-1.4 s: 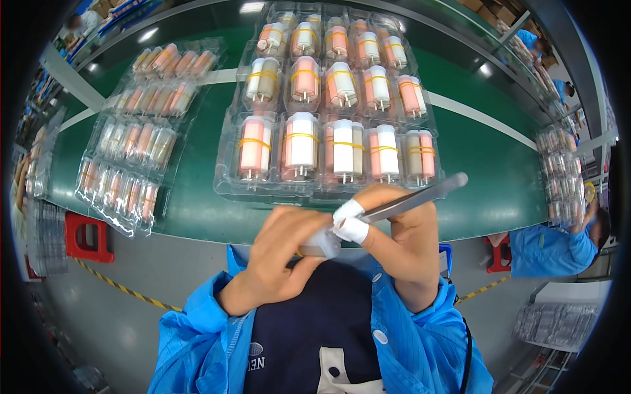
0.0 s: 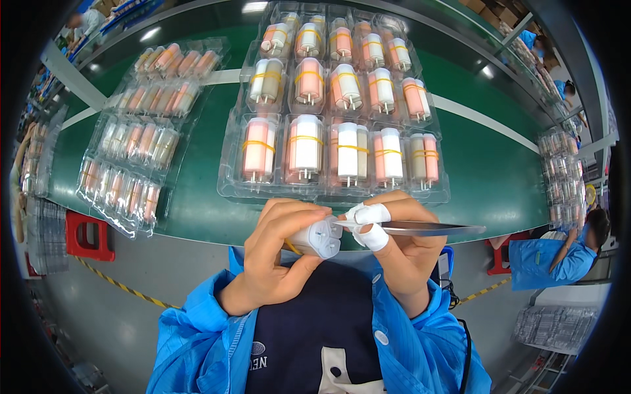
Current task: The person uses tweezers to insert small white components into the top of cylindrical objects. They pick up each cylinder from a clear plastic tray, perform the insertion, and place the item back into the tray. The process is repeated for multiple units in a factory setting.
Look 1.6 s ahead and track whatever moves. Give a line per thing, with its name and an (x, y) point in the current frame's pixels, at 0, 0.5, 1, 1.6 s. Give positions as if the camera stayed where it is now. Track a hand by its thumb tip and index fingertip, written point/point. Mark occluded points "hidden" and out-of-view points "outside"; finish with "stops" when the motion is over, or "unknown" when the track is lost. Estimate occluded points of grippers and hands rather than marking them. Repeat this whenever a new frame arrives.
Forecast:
metal tweezers: (409, 228) (412, 230) (417, 217) (445, 235)
left hand: (321, 252)/(321, 214) (319, 252)/(326, 217) (316, 261)/(315, 202) (304, 271)/(318, 206)
right hand: (361, 232)/(364, 215) (356, 232)/(357, 219) (372, 227)/(372, 211) (411, 239)/(413, 214)

